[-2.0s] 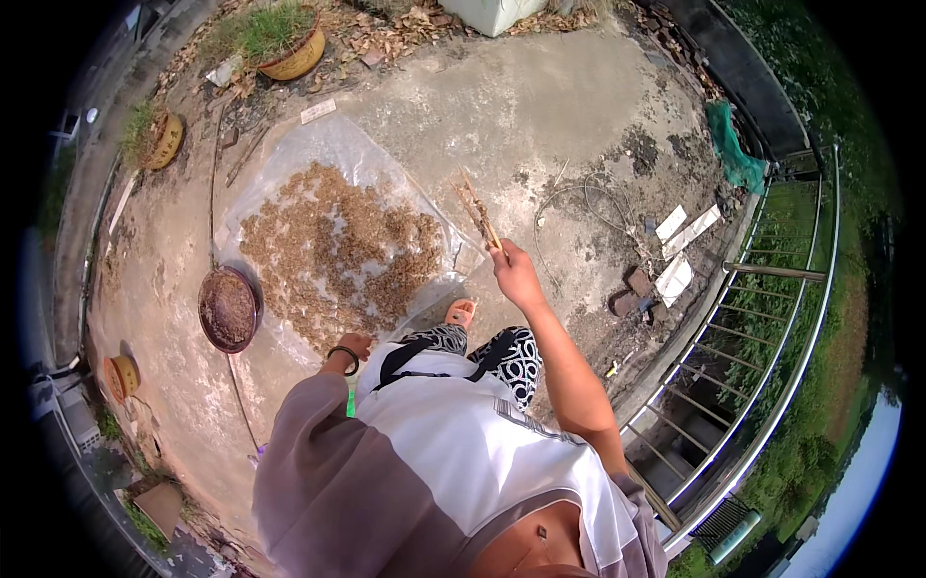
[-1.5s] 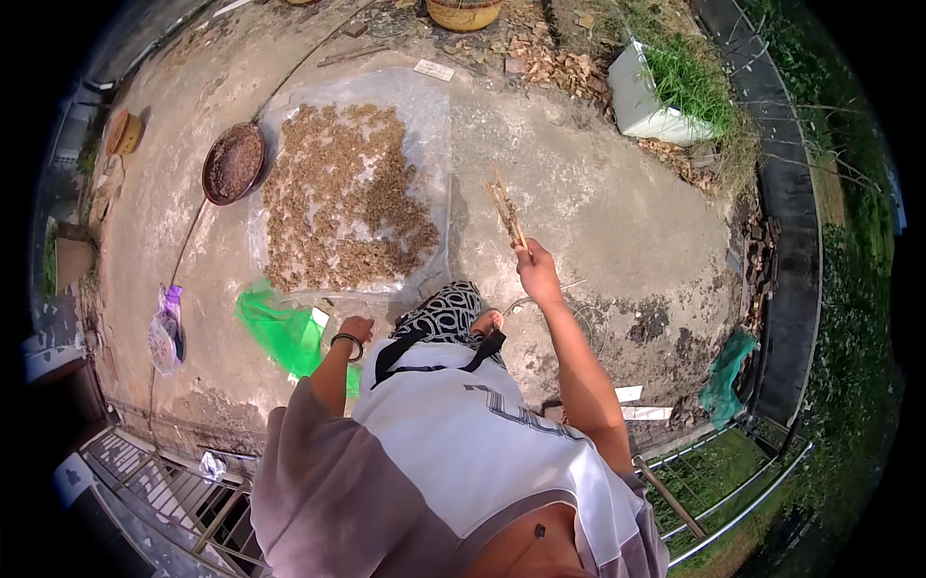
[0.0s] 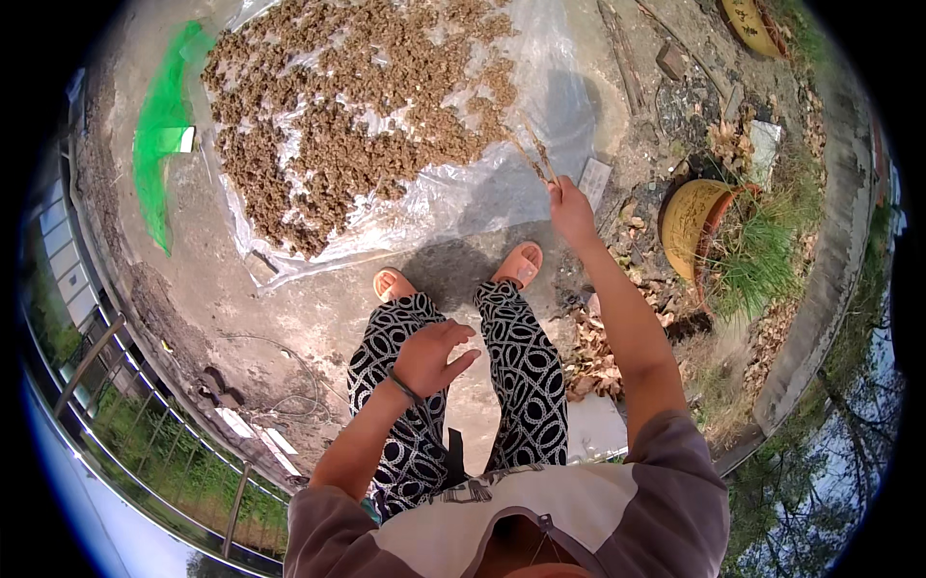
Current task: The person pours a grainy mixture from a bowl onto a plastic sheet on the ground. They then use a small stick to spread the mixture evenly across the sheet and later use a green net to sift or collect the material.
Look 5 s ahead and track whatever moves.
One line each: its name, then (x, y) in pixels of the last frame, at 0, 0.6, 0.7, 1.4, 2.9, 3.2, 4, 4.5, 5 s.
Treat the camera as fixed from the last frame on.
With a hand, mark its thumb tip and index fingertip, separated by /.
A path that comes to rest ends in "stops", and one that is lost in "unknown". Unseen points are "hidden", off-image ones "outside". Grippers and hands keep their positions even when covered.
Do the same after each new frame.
pair of wooden sticks: (532, 155) (420, 62) (426, 65) (438, 142) (542, 174) (534, 184) (524, 148) (385, 132) (491, 166)
left hand: (470, 351)/(464, 332) (422, 247)/(420, 237) (423, 246)/(422, 236) (436, 260)/(434, 252) (427, 272)/(427, 262) (427, 270)/(428, 258) (425, 268)/(422, 258) (412, 255)/(409, 248) (399, 255)/(395, 247)
right hand: (549, 185)/(554, 187) (464, 67)/(447, 58) (465, 69)/(446, 60) (478, 148)/(463, 138) (543, 195)/(536, 193) (540, 206)/(540, 204) (535, 169)/(530, 168) (408, 135)/(418, 137) (499, 173)/(504, 170)

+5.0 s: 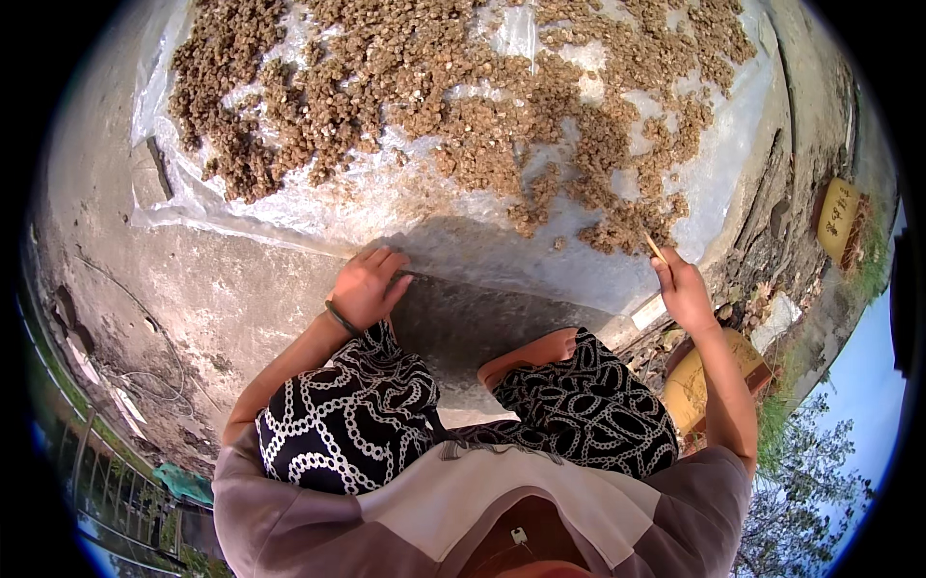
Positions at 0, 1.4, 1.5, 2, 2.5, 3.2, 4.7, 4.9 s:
pair of wooden sticks: (645, 236) (585, 182) (550, 121) (450, 159) (405, 182) (381, 141) (404, 35) (623, 65)
left hand: (405, 278)/(405, 260) (356, 250)/(350, 245) (348, 245)/(342, 241) (335, 247)/(328, 239) (333, 251)/(324, 239) (301, 245)/(290, 237) (290, 242)/(278, 229) (295, 234)/(286, 220)
right hand: (655, 256)/(658, 255) (611, 226)/(616, 225) (583, 155)/(592, 153) (493, 186)/(505, 180) (461, 210)/(467, 202) (437, 177)/(448, 168) (434, 87)/(438, 90) (617, 93)/(618, 98)

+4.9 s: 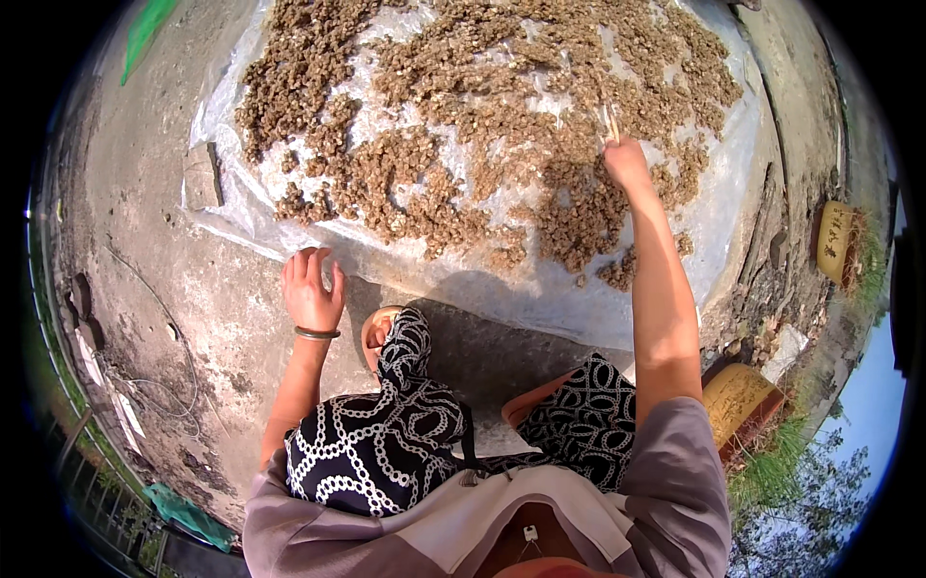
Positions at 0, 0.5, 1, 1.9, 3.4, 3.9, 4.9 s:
pair of wooden sticks: (609, 114) (561, 50) (285, 95) (612, 73) (673, 155) (695, 234) (710, 166)
left hand: (335, 264)/(328, 249) (370, 278)/(367, 266) (393, 268)/(393, 255) (402, 268)/(408, 259) (430, 289)/(439, 282) (436, 291)/(445, 285) (414, 302)/(421, 296)
right hand: (606, 139)/(608, 144) (563, 70)/(563, 84) (325, 125)/(334, 130) (605, 90)/(600, 100) (660, 169)/(655, 175) (691, 257)/(686, 265) (698, 172)/(692, 181)

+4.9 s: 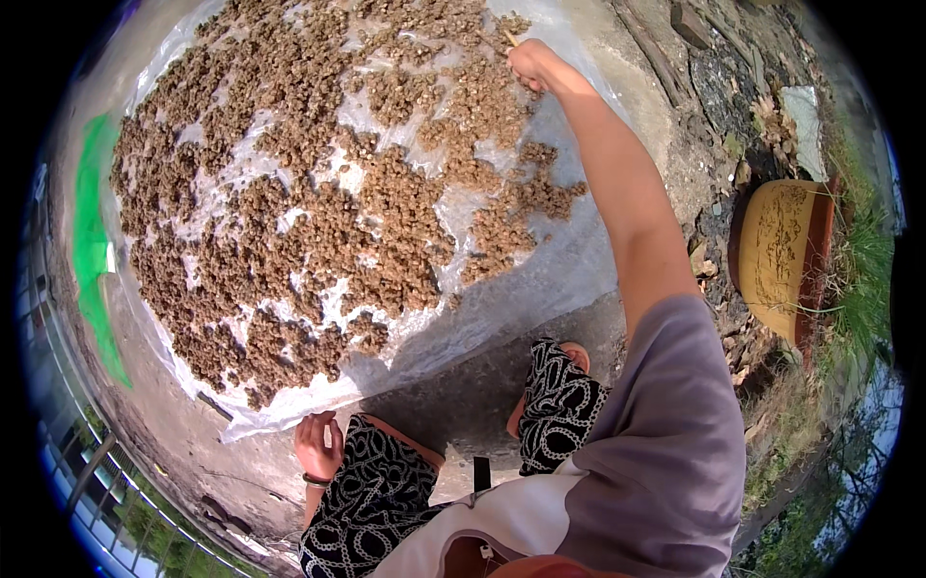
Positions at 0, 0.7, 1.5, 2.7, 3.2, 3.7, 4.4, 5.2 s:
pair of wooden sticks: (508, 35) (563, 137) (542, 187) (435, 260) (429, 288) (437, 291) (483, 293) (556, 241)
left hand: (330, 423)/(330, 417) (341, 409)/(341, 404) (341, 411)/(342, 406) (356, 409)/(356, 405) (365, 408)/(365, 403) (365, 407)/(367, 403) stops
right hand: (505, 55)/(510, 69) (582, 164)/(584, 182) (542, 210)/(538, 222) (472, 286)/(483, 295) (474, 316)/(488, 320) (482, 321)/(495, 321) (525, 317)/(536, 313) (588, 284)/(596, 286)

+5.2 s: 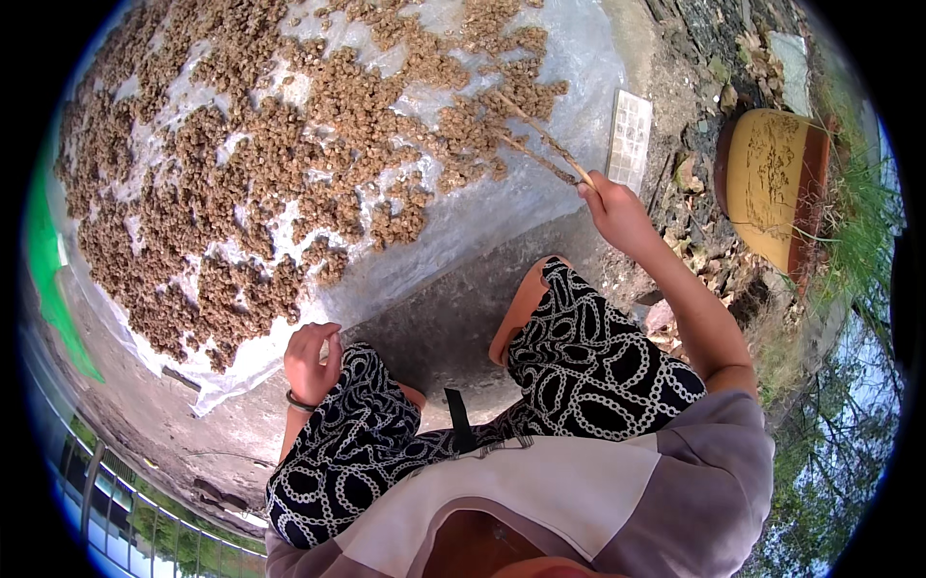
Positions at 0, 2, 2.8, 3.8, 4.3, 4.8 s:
pair of wooden sticks: (543, 143) (378, 121) (380, 70) outside outside (157, 130)
left hand: (333, 336)/(335, 330) (320, 340)/(321, 336) (313, 350)/(312, 346) (303, 351)/(301, 349) (309, 350)/(307, 348) (302, 354)/(299, 350)
right hand: (580, 190)/(589, 194) (446, 126)/(461, 122) (421, 86)/(438, 84) (308, 11)/(326, 11) (247, 35)/(260, 31) (177, 124)/(188, 111)

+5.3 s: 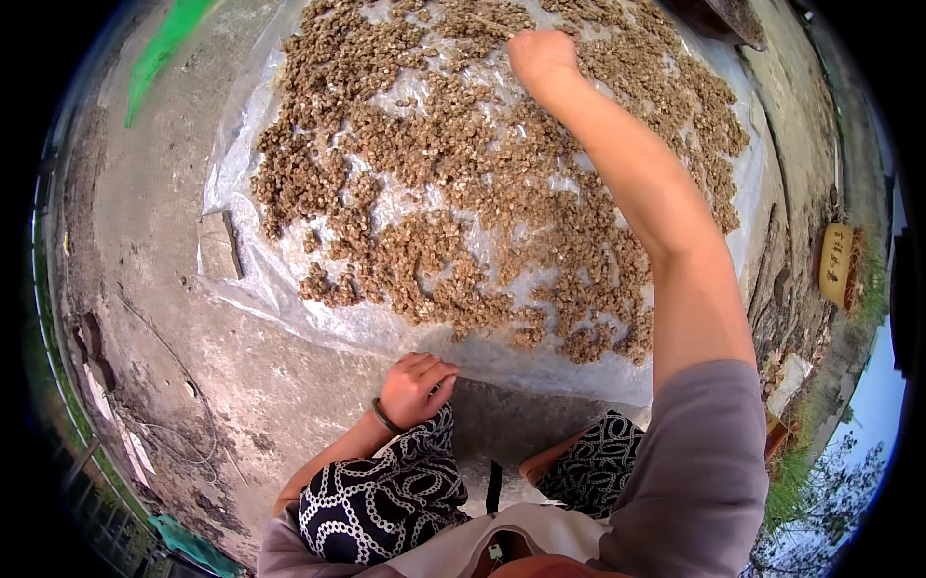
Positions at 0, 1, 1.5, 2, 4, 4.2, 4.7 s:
pair of wooden sticks: (492, 29) (532, 103) (490, 183) (499, 183) (666, 352) stops
left hand: (453, 377)/(455, 373) (461, 386)/(463, 383) (483, 393)/(486, 390) (460, 380)/(461, 377) (524, 395)/(530, 393) (515, 404)/(521, 401) (512, 401)/(518, 398)
right hand: (541, 56)/(541, 55) (585, 158)/(584, 152) (555, 224)/(560, 222) (562, 239)/(555, 237) (672, 387)/(693, 393) (667, 384)/(689, 393) (679, 399)/(691, 407)

